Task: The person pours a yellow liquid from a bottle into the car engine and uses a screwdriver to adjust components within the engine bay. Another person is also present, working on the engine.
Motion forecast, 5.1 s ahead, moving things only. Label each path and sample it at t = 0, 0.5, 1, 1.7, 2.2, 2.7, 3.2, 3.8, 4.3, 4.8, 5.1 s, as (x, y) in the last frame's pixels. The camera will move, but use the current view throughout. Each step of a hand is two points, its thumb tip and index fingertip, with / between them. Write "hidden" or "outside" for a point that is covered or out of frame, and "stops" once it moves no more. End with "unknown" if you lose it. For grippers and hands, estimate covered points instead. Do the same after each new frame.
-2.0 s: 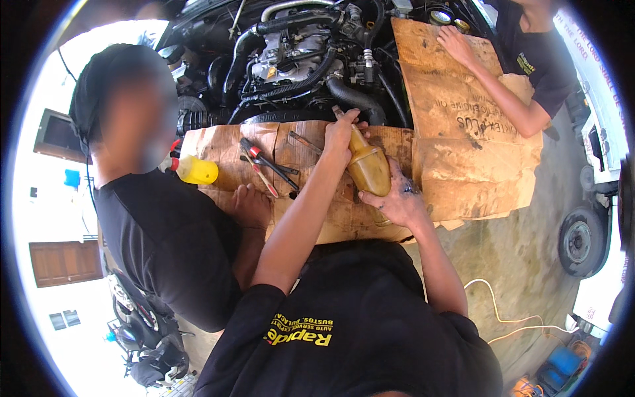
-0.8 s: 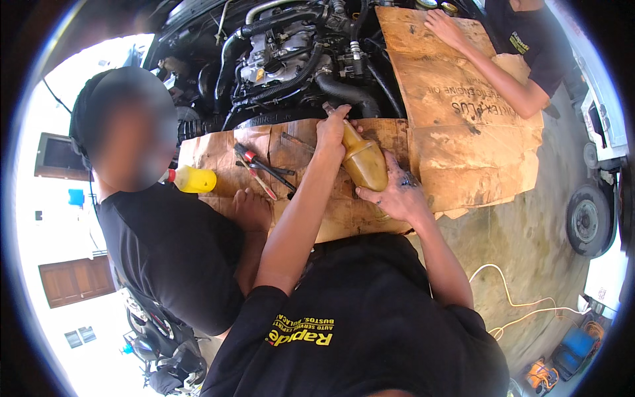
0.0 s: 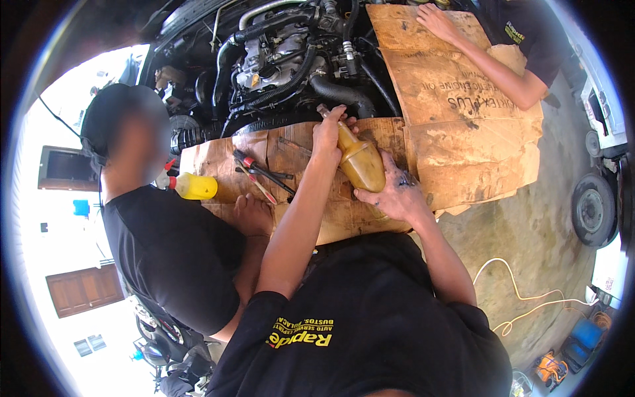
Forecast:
amber spray bottle: (358, 156) (358, 156) (358, 156) (358, 156) (357, 156) (357, 157) (357, 157) (358, 157) (358, 159) (355, 169) (360, 165)
left hand: (342, 105)/(343, 112) (342, 107)/(342, 114) (346, 105)/(345, 114) (343, 106)/(343, 115) (343, 105)/(344, 114) (343, 106)/(342, 113) (343, 106)/(343, 114) (344, 108)/(343, 116) (342, 107)/(344, 115) (342, 112)/(342, 120) (347, 115)/(351, 122)

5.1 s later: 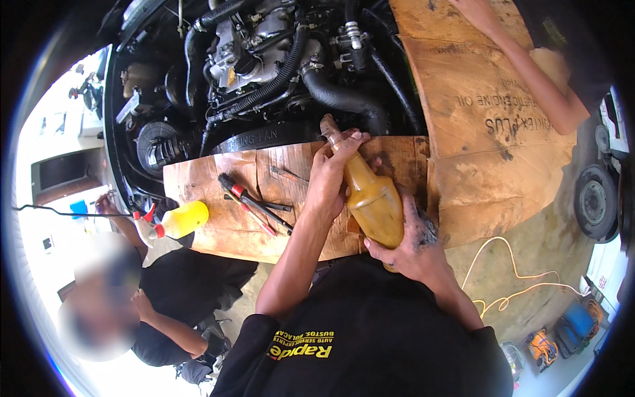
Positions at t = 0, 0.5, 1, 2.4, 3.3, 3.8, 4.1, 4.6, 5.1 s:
amber spray bottle: (370, 196) (378, 192) (378, 194) (376, 199) (385, 211) (384, 209) (383, 209) (373, 213) (357, 193)
left hand: (355, 133)/(359, 135) (349, 132)/(358, 141) (350, 125)/(362, 141) (352, 128)/(362, 137) (362, 146)/(377, 149) (359, 152)/(368, 137) (360, 154)/(370, 141) (349, 158)/(357, 148) (320, 136)/(337, 132)
right hand: (370, 245)/(398, 189) (389, 241)/(410, 177) (393, 244)/(409, 176) (385, 244)/(405, 181) (384, 250)/(401, 207) (378, 246)/(396, 208) (379, 246)/(397, 206) (371, 248)/(390, 206) (360, 234)/(379, 185)

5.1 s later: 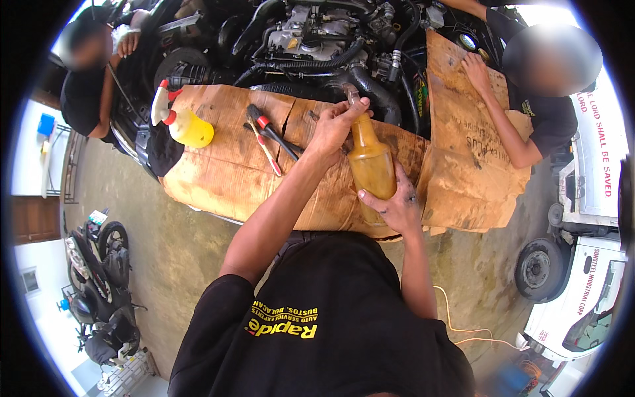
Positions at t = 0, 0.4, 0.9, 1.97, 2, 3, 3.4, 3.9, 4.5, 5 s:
amber spray bottle: (369, 157) (369, 145) (362, 138) (382, 155) (383, 155) (387, 150) (382, 134) (382, 132) (381, 126) (375, 128)
left hand: (366, 99)/(367, 109) (365, 86)/(369, 96) (359, 80)/(360, 91) (379, 95)/(379, 107) (379, 96)/(379, 108) (394, 86)/(395, 96) (390, 72)/(391, 86) (393, 75)/(391, 89) (389, 68)/(388, 84) (385, 71)/(383, 86)
right hand: (361, 193)/(383, 161) (359, 181)/(381, 149) (354, 171)/(373, 143) (372, 186)/(393, 156) (372, 188)/(393, 157) (370, 182)/(402, 153) (363, 165)/(399, 141) (361, 162)/(396, 139) (362, 156)/(395, 133) (357, 160)/(390, 135)

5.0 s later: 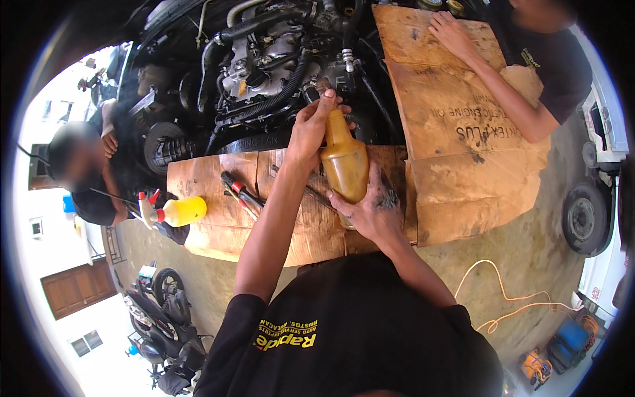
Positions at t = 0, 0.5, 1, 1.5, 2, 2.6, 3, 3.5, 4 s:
amber spray bottle: (343, 157) (327, 142) (329, 137) (338, 144) (361, 153) (364, 117) (335, 77) (336, 87) (348, 94)
left hand: (330, 90)/(340, 101) (313, 77)/(313, 82) (325, 72)/(317, 78) (324, 71)/(323, 76) (363, 96)/(342, 82) (375, 149)/(352, 97) (335, 84)/(334, 72) (339, 99)/(336, 79) (352, 111)/(335, 78)
right hand: (334, 197)/(365, 155) (326, 185)/(356, 129) (328, 178)/(355, 125) (331, 182)/(358, 128) (344, 46)/(336, 58) (331, 33)/(333, 37) (304, 18)/(306, 28) (309, 24)/(309, 32) (338, 33)/(341, 35)

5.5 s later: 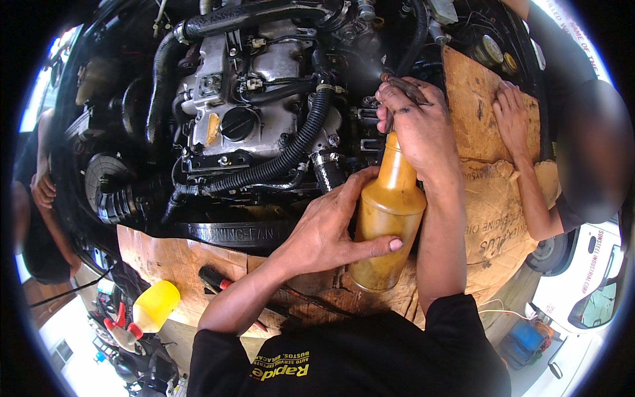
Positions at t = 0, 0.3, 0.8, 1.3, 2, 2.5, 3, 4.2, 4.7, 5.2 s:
amber spray bottle: (391, 205) (395, 201) (400, 199) (407, 173) (398, 168) (283, 334) (192, 373) (200, 338) (206, 338) (200, 343)
black detailing brush with red collar: (230, 287) (230, 287) (230, 287) (230, 287) (230, 287) (230, 287) (251, 264) (371, 41) (367, 38) (366, 41)
left hand: (400, 245)/(372, 168) (398, 245)/(373, 160) (399, 246)/(374, 156) (401, 245)/(367, 150) (413, 227)/(387, 149) (341, 387)/(113, 230) (235, 382)/(140, 353) (229, 348)/(184, 293) (232, 339)/(177, 290) (223, 342)/(159, 292)
right hand: (379, 91)/(378, 90) (392, 82)/(389, 85) (401, 78)/(393, 85) (398, 46)/(391, 52) (385, 40)/(378, 45) (356, 293)/(360, 280) (272, 272)/(272, 246) (383, 43)/(388, 37) (363, 45)/(363, 47) (360, 46)/(360, 48)

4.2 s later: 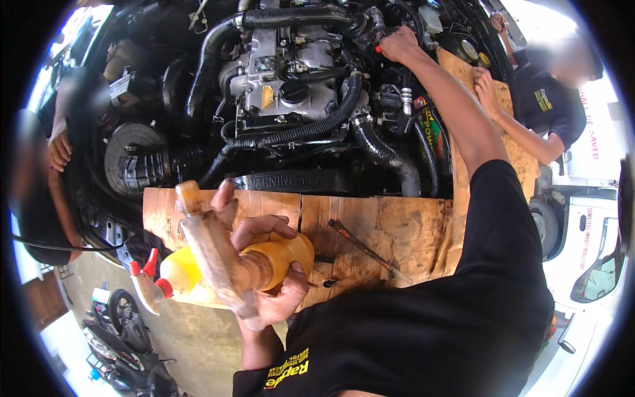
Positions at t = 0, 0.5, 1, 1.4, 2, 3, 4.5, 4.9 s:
amber spray bottle: (266, 264) (272, 263) (267, 267) (272, 280) (237, 360) (256, 209) (246, 212) (248, 210)
black detailing brush with red collar: (379, 48) (374, 46) (374, 48) (359, 159) (306, 251) stops
long thin grimy orange brush: (369, 251) (369, 251) (369, 251) (369, 251) (355, 234) (387, 78) (375, 44) (382, 42)
left hand: (299, 272)/(258, 207) (299, 265)/(252, 202) (293, 263)/(229, 206) (295, 260)/(248, 219) (229, 349)/(164, 330) (258, 168)/(215, 115) (247, 191)/(197, 144) (250, 186)/(198, 142)
right hand: (387, 50)/(390, 45) (369, 52)/(369, 54) (368, 53)/(368, 54) (335, 157)/(333, 126) (346, 236)/(348, 217) (386, 85)/(384, 71) (378, 48)/(381, 41) (390, 42)/(388, 38)

